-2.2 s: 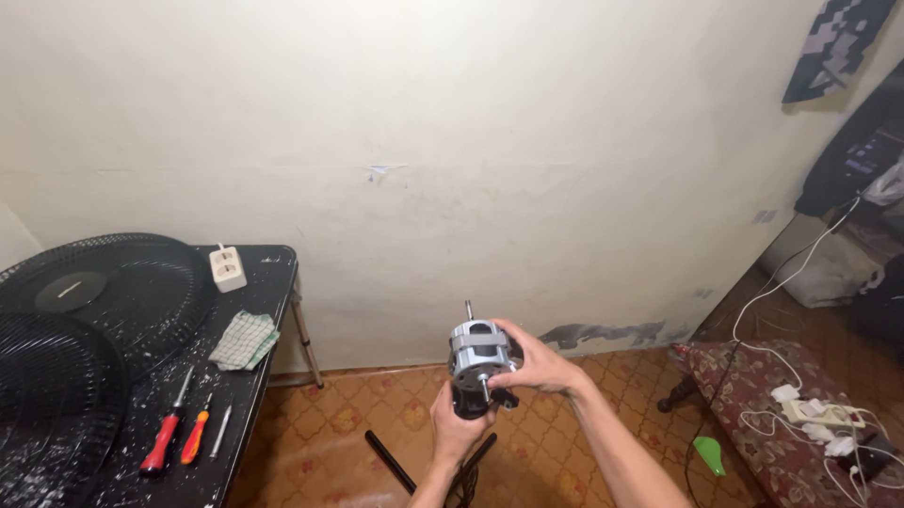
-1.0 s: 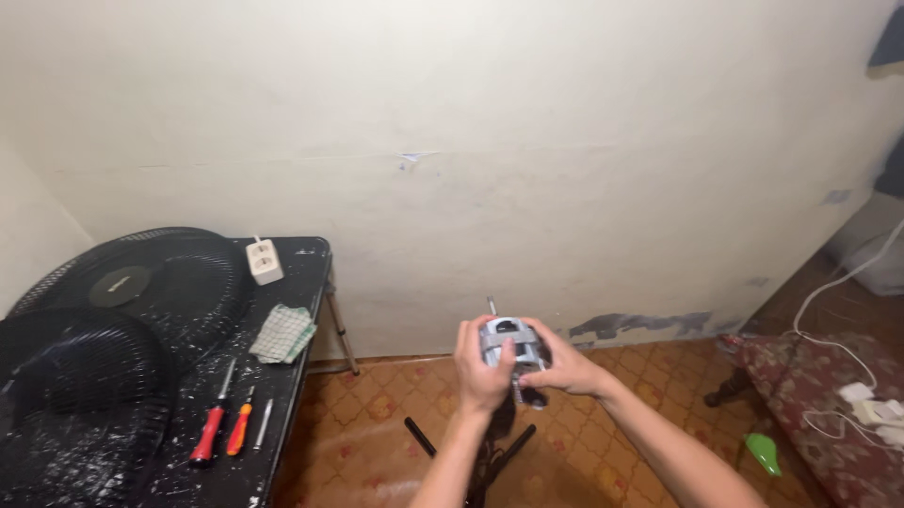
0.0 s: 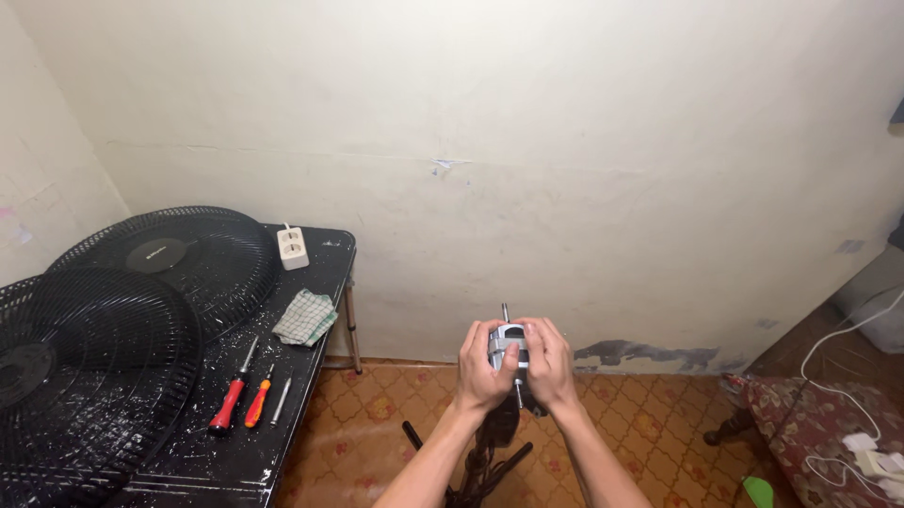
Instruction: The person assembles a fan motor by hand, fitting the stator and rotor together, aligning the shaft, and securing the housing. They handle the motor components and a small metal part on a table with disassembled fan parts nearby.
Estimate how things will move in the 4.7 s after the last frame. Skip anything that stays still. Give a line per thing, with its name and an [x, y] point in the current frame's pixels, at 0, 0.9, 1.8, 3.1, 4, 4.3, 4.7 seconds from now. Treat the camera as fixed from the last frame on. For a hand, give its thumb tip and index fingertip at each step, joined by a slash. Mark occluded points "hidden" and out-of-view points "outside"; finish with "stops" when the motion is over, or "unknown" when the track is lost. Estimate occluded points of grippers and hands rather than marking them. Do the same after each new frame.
silver fan motor: [510, 349] [517, 344] [512, 353] [506, 368] stops
left hand: [517, 342]/[502, 322] [484, 332]/[492, 323] [487, 394]/[491, 366] [387, 395]/[381, 373] outside outside outside
right hand: [532, 323]/[518, 323] [517, 347]/[523, 313] [513, 378]/[524, 321] [443, 423]/[442, 417] outside outside outside

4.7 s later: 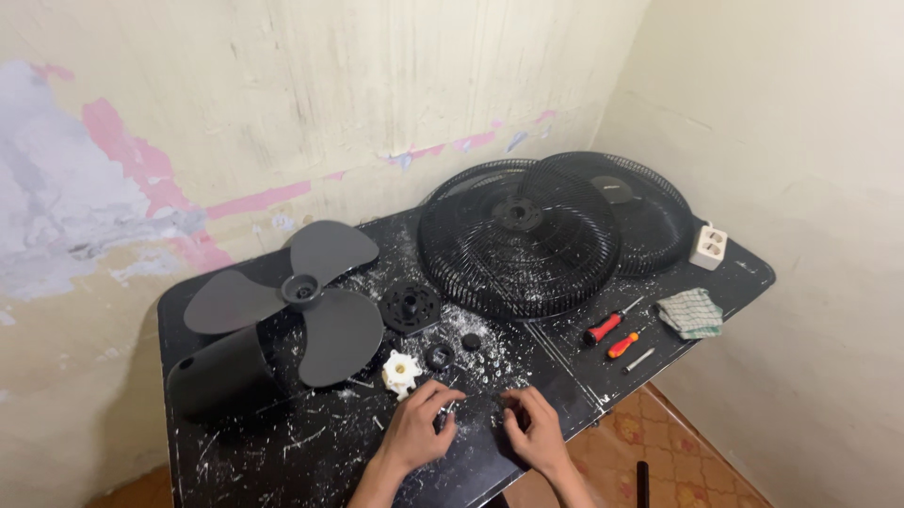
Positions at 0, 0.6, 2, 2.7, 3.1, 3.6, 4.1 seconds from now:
bunch of silver screws: hidden [444, 405] [529, 379] [552, 380] stops
left hand: [451, 416]/[460, 397] [388, 443]/[379, 423] [542, 382]/[539, 358] [536, 361]/[546, 349] [530, 359]/[535, 351] [540, 368]/[540, 360] [542, 370]/[542, 363]
right hand: [508, 411]/[505, 395] [489, 413]/[484, 392] [551, 394]/[546, 373] [566, 383]/[563, 366] [579, 375]/[573, 364] [558, 364]/[545, 366] [551, 366]/[541, 375]

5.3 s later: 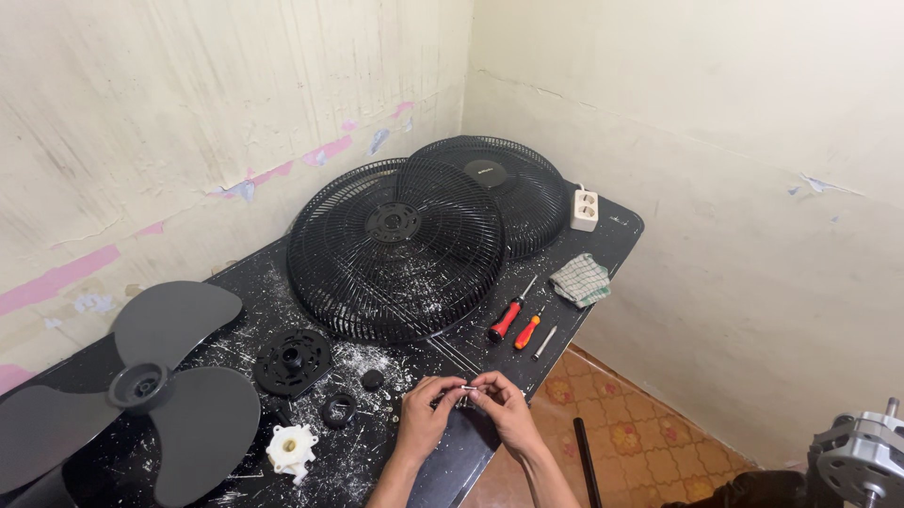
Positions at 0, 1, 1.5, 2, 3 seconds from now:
small silver screw: [468, 388] [522, 385] [628, 435] [701, 463] [746, 506]
left hand: [462, 391]/[461, 383] [436, 368]/[485, 357] [575, 386]/[657, 375] [643, 401]/[727, 391] [677, 426]/[765, 423]
right hand: [474, 392]/[474, 387] [528, 390]/[523, 384] [639, 443]/[640, 429] outside/[733, 491] outside/[761, 506]

